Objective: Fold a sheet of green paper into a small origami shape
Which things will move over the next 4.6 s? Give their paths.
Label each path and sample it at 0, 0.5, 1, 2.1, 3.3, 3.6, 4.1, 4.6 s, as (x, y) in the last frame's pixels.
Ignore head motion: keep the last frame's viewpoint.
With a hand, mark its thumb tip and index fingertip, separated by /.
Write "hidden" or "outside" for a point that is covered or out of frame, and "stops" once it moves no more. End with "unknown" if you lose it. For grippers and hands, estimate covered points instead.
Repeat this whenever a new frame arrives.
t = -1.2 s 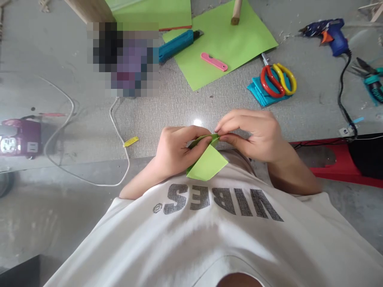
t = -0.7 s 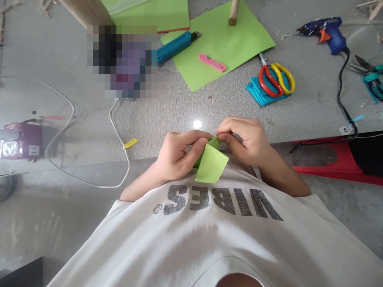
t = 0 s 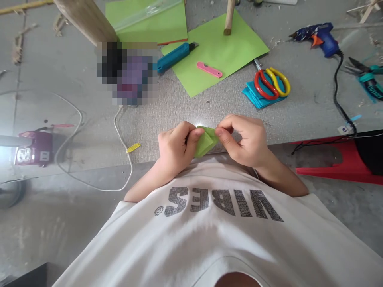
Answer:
small folded green paper: (206, 141) (207, 139) (210, 131) (213, 129) (285, 52) (278, 58) (267, 86) (264, 79)
scissors with red and yellow handles: (270, 81) (270, 81) (270, 81) (270, 81) (270, 81) (282, 67) (287, 63) (275, 72)
stack of folded blue papers: (259, 96) (259, 96) (259, 96) (259, 96) (259, 96) (259, 96) (259, 96) (262, 104)
left hand: (202, 128)/(195, 140) (207, 126)/(199, 140) (191, 130)/(195, 136) (204, 141)/(203, 133) (259, 65)/(254, 77) (250, 69)/(246, 81) (250, 93)/(255, 86) (243, 84)/(252, 77)
right hand: (214, 131)/(219, 141) (207, 126)/(214, 136) (217, 117)/(229, 131) (214, 123)/(219, 117) (270, 72)/(287, 59) (276, 65)/(295, 58) (279, 66)/(301, 59) (265, 80)/(289, 66)

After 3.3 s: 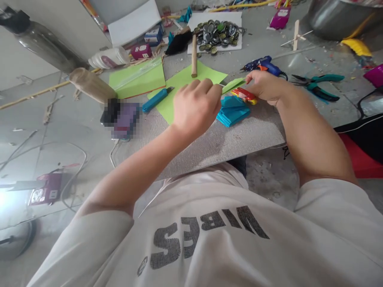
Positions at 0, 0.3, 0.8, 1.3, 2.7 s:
small folded green paper: (232, 84) (231, 88) (232, 107) (228, 103) (194, 146)
scissors with red and yellow handles: (242, 94) (243, 91) (243, 88) (238, 95) (232, 98)
stack of folded blue papers: (233, 112) (233, 112) (233, 112) (236, 121) (195, 133)
left hand: (211, 99)/(211, 107) (211, 100)/(214, 107) (219, 115)/(224, 109) (212, 109)/(220, 103) (183, 150)/(201, 126)
right hand: (232, 97)/(241, 86) (234, 91)/(246, 84) (234, 93)/(249, 85) (231, 103)/(245, 90) (197, 129)/(202, 123)

